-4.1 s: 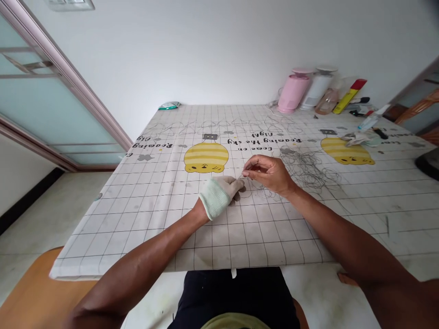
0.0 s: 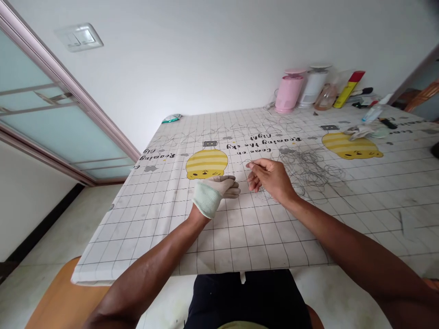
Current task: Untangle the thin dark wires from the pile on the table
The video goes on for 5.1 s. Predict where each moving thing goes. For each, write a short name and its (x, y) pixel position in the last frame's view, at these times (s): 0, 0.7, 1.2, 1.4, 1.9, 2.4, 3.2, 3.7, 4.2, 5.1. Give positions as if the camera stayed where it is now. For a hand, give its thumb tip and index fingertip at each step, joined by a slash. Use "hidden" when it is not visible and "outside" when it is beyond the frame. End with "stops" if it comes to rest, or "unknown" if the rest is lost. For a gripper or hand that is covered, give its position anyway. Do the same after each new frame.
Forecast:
thin dark wire strand: (243, 172) (241, 178) (240, 173) (238, 172) (235, 176) (239, 177) (240, 174) (239, 175) (248, 174) (241, 173)
left hand: (240, 181)/(235, 183) (241, 185)/(240, 189) (232, 172)/(231, 166) (230, 170)/(231, 166) (227, 179)/(233, 180) unknown
right hand: (246, 164)/(248, 171) (243, 168)/(243, 181) (246, 168)/(247, 182) (243, 174)/(249, 187) (238, 179)/(245, 190) (242, 177)/(254, 186) (240, 175)/(250, 185) (243, 173)/(253, 184) (254, 157)/(256, 173) (248, 171)/(256, 183)

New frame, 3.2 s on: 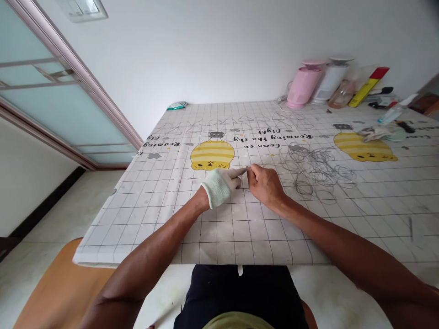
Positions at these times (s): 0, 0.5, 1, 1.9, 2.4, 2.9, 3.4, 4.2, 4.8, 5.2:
thin dark wire strand: (248, 167) (247, 168) (257, 168) (249, 167) (251, 167) (252, 165) (257, 166) (242, 170) (248, 166) (251, 165)
left hand: (239, 181)/(247, 176) (236, 180)/(244, 176) (250, 173)/(250, 180) (244, 169)/(245, 181) (248, 167)/(242, 186) (242, 163)/(244, 186) (253, 174)/(255, 174) (234, 169)/(238, 176) (240, 170)/(242, 169) (239, 166)/(242, 171)
right hand: (248, 169)/(257, 180) (251, 167)/(262, 179) (265, 151)/(265, 167) (257, 165)/(264, 178) (260, 163)/(267, 177) (264, 160)/(269, 175) (262, 161)/(269, 175) (250, 170)/(248, 176) (255, 162)/(254, 168) (259, 160)/(257, 166)

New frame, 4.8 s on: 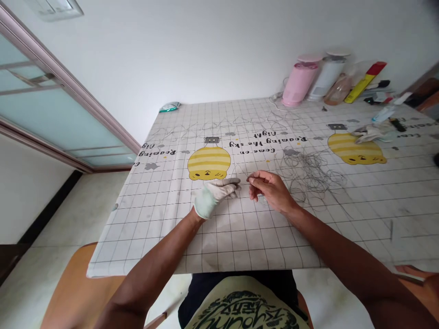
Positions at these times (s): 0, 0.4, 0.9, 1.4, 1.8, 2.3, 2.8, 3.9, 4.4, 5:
thin dark wire strand: (244, 181) (246, 180) (240, 182) (242, 182) (242, 182) (241, 181) (252, 178) (173, 154) hidden hidden
thin dark wire strand: hidden hidden hidden hidden hidden hidden hidden hidden (258, 205) (248, 170)
left hand: (236, 185)/(238, 181) (234, 183)/(238, 184) (230, 178)/(233, 184) (232, 181)/(235, 185) (232, 181)/(236, 186) (229, 177)/(232, 182) (250, 203)/(252, 209) unknown
right hand: (249, 179)/(249, 183) (253, 177)/(252, 181) (251, 184)/(249, 186) (250, 185)/(251, 186) (247, 186)/(249, 187) (250, 182)/(250, 187) (252, 173)/(255, 177) (169, 149)/(171, 148) (185, 151)/(190, 151) (274, 172)/(273, 174)

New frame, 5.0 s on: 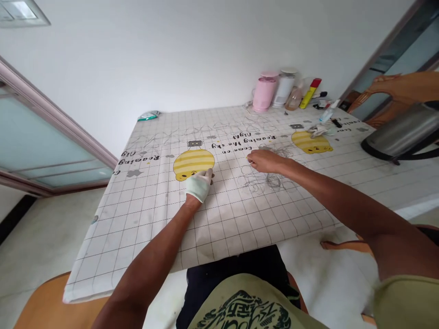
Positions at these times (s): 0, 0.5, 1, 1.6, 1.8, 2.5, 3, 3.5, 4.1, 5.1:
thin dark wire strand: (231, 165) (231, 163) (231, 168) (223, 170) (219, 170) (220, 168) (222, 174) stops
left hand: (210, 171)/(215, 179) (212, 171)/(215, 180) (212, 172)/(215, 182) (222, 173)/(225, 176) (219, 172)/(222, 179) (216, 171)/(221, 176) (220, 176)/(224, 185) (222, 177)/(225, 181) (214, 172)/(219, 178) (217, 177)/(215, 180)
right hand: (253, 165)/(253, 167) (251, 160)/(250, 162) (252, 168)/(253, 170) (232, 167)/(228, 171) (225, 167)/(222, 172) (224, 169)/(222, 167) (223, 173)/(223, 173) (223, 173)/(223, 173) (227, 171)/(223, 177) (222, 174)/(228, 179)

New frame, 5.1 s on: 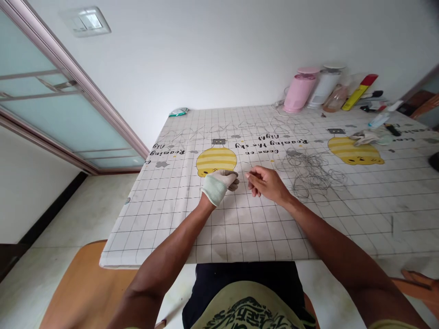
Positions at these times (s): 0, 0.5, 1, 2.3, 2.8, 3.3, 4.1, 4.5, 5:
right hand: (246, 176)/(250, 181) (243, 176)/(243, 185) (244, 175)/(243, 181) (249, 174)/(251, 177) (243, 181)/(245, 183) (247, 175)/(246, 180) (247, 169)/(249, 174) (251, 169)/(252, 172) (248, 175)/(243, 177)

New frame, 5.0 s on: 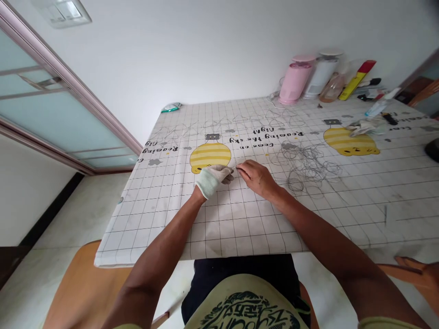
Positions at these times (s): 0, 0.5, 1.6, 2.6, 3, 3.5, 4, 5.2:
right hand: (241, 171)/(236, 173) (237, 174)/(237, 180) (247, 163)/(245, 167) (241, 170)/(239, 173) (239, 172)/(237, 173) (245, 163)/(244, 165) (244, 164)/(244, 167) (250, 159)/(246, 160)

